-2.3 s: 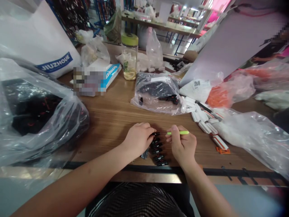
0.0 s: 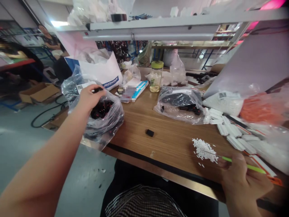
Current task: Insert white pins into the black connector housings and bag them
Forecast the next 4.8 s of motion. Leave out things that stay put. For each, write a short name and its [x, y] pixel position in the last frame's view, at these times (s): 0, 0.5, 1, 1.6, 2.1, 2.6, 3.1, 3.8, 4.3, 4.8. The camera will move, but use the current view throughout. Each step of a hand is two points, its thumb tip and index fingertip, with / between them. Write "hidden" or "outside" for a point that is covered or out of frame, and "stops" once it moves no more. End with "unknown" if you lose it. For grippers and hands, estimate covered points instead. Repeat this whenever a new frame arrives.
green-handled tweezers: hidden [245, 164] [253, 153] [241, 148] [241, 149] hidden hidden [237, 154] stops
black connector housing: [150, 133] [151, 134] [101, 100] hidden hidden hidden hidden hidden hidden hidden
black connector housing: hidden hidden hidden hidden [181, 121] [174, 144] [175, 146] [175, 146] [173, 146] [172, 145]
left hand: [105, 89]/[106, 87] [154, 137]/[157, 133] [120, 103]/[122, 104] [185, 110]/[187, 108] [182, 125]/[185, 124] [173, 145]/[175, 144] [174, 147]/[174, 146] stops

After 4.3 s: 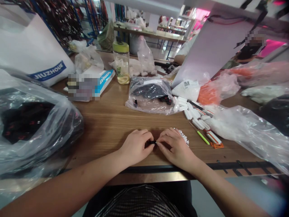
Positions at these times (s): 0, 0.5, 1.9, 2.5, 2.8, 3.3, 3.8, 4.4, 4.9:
right hand: [159, 142]/[159, 146] [159, 142]/[157, 145] [184, 127]/[182, 128] [177, 128]/[175, 130] [158, 141]/[158, 144] [157, 143]/[158, 148] [158, 142]/[158, 147] [157, 141]/[157, 146] [158, 142]/[157, 145]

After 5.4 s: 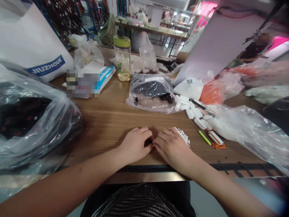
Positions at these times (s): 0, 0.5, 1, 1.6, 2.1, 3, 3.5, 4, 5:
black connector housing: [149, 142] [149, 142] [153, 142] [151, 142] [151, 142] [151, 142] [153, 142] [153, 144] [155, 150]
heap of black connector housings: [152, 90] [152, 90] [152, 90] [152, 90] [152, 90] [152, 90] [152, 90] [152, 98] [150, 114]
left hand: [151, 144]/[150, 144] [151, 143]/[149, 143] [151, 143]/[151, 144] [152, 144]/[152, 144] [152, 144]/[152, 143] [152, 144]/[152, 143] [151, 144]/[151, 143] [152, 147]/[151, 145] [153, 153]/[153, 150]
right hand: [155, 143]/[157, 147] [156, 141]/[157, 144] [162, 143]/[161, 144] [160, 142]/[159, 144] [159, 142]/[158, 144] [159, 146]/[159, 150] [156, 95]/[153, 92] unknown

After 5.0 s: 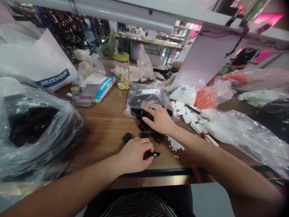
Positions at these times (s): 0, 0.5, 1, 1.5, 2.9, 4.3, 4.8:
black connector housing: [158, 138] [160, 138] [152, 144] [153, 146] [150, 148] [153, 148] [153, 147]
left hand: [152, 157]/[152, 155] [156, 160]/[152, 162] [151, 147]/[153, 142] [152, 149]/[153, 148] stops
right hand: [145, 118]/[145, 111] [163, 141]/[157, 136] [158, 146]/[152, 144] unknown

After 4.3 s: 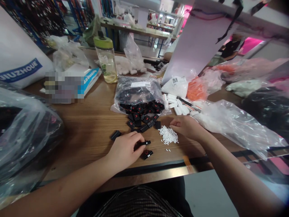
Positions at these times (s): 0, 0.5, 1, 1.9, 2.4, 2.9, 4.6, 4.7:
black connector housing: hidden hidden hidden [142, 129] [143, 129] [139, 135] [141, 138] [141, 138]
left hand: [143, 145]/[142, 145] [143, 145]/[142, 144] [143, 145]/[143, 144] [143, 146]/[143, 145] [142, 148]/[142, 146] [139, 139]/[140, 136] stops
right hand: [173, 126]/[172, 129] [175, 126]/[170, 127] [172, 125]/[172, 128] [148, 145]/[147, 148] [150, 130]/[146, 130] [145, 134]/[153, 140] unknown

